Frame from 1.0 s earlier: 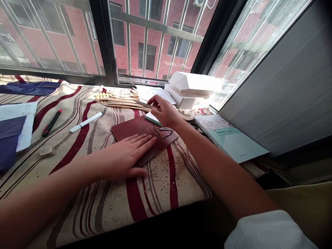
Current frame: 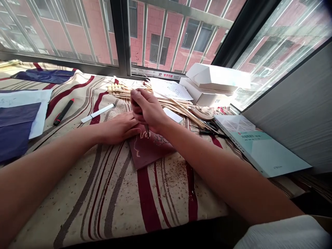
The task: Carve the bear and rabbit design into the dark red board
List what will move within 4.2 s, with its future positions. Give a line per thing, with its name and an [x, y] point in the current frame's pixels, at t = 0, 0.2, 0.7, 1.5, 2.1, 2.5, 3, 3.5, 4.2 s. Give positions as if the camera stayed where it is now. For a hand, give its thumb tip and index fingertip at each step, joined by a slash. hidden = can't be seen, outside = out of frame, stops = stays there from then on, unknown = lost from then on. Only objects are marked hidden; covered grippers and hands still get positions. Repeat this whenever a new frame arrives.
wooden-handled carving knife: [143, 116] [141, 118] [134, 121] [149, 96] [151, 112] stops
black-handled needle file: [206, 133] [206, 133] [206, 133] [201, 131] [197, 130] [206, 131] [174, 151] [173, 154] [171, 156]
left hand: [143, 130]/[137, 133] [143, 132]/[137, 134] [141, 130]/[142, 131] [151, 137]/[144, 116] [149, 134]/[143, 117] [147, 135]/[143, 118] [142, 135]/[144, 120] stops
right hand: [124, 86]/[135, 99] [116, 83]/[132, 99] [109, 88]/[126, 108] [145, 79]/[149, 91] [197, 130]/[187, 125] [204, 134]/[196, 133] [182, 159]/[170, 147] [183, 160]/[168, 147] [180, 163]/[164, 149]

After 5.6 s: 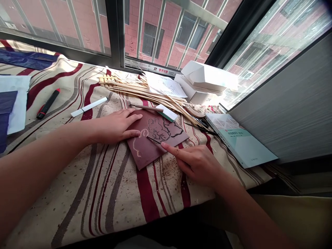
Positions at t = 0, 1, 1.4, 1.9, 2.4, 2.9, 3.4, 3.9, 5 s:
black-handled needle file: [168, 148] [167, 150] [169, 153] [170, 153] [170, 153] [171, 152] [196, 135] [193, 136] [193, 136]
black-handled needle file: hidden hidden hidden hidden hidden hidden hidden [208, 131] [170, 151]
left hand: [141, 132]/[140, 115] [140, 132]/[139, 115] [140, 132]/[139, 117] [141, 132]/[140, 116] [140, 132]/[139, 116] [140, 132]/[139, 116] [151, 133]/[140, 114] [147, 130]/[141, 115] [146, 130]/[142, 115]
right hand: [180, 155]/[161, 144] [179, 157]/[163, 144] [178, 158]/[162, 146] [180, 160]/[163, 146] [181, 161]/[163, 147] [179, 161]/[161, 146] [199, 133]/[191, 122] [211, 135]/[206, 132] [180, 158]/[169, 150]

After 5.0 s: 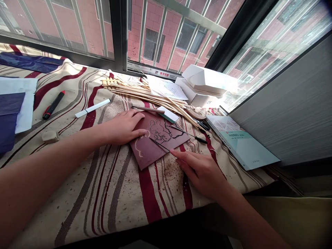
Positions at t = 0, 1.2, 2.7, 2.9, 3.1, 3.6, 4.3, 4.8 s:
black-handled needle file: [171, 151] [169, 152] [168, 152] [171, 153] [172, 153] [172, 153] [190, 140] [172, 151]
right hand: [181, 159]/[170, 151] [181, 160]/[166, 148] [186, 161]/[167, 150] [186, 161]/[167, 150] [185, 161]/[166, 150] [187, 161]/[167, 150] [190, 145]/[177, 131] [180, 156]/[167, 146]

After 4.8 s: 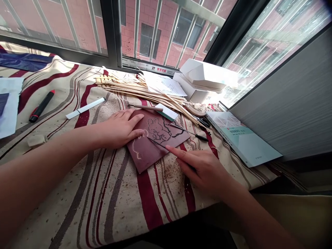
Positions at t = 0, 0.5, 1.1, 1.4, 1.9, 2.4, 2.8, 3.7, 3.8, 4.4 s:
black-handled needle file: [172, 151] [170, 152] [169, 153] [168, 153] [168, 152] [169, 152] [174, 154] [172, 154] [167, 151] [185, 142]
right hand: [180, 157]/[167, 146] [181, 160]/[166, 149] [185, 163]/[166, 151] [187, 163]/[166, 150] [188, 163]/[167, 150] [188, 162]/[167, 149] [188, 162]/[166, 150] [188, 161]/[167, 149] [188, 162]/[167, 149] [187, 148]/[175, 136]

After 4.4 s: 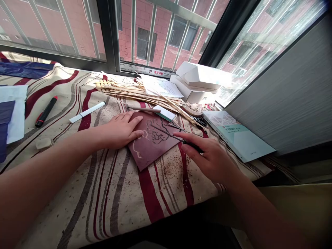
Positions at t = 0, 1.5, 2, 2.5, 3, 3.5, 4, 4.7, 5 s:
black-handled needle file: [182, 140] [165, 150] [164, 148] [166, 150] stops
right hand: [184, 146]/[172, 135] [176, 158]/[161, 145] [176, 158]/[160, 144] [176, 159]/[160, 145] [172, 153]/[161, 141] [173, 156]/[159, 145] [176, 156]/[161, 146] [176, 158]/[160, 147] [172, 156]/[159, 145]

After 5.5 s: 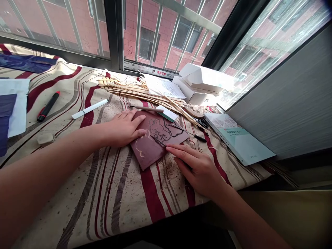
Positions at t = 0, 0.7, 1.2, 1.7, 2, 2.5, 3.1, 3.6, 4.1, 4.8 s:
black-handled needle file: [171, 151] [170, 151] [173, 155] [174, 155] [175, 156] [172, 154] [174, 155] [177, 157] [182, 149] [173, 153]
right hand: [177, 157]/[164, 150] [177, 158]/[162, 147] [176, 157]/[161, 148] [177, 157]/[161, 148] [177, 158]/[161, 148] [176, 157]/[160, 147] [178, 158]/[160, 146] [177, 159]/[160, 146] [183, 152]/[172, 134] [178, 156]/[160, 143]

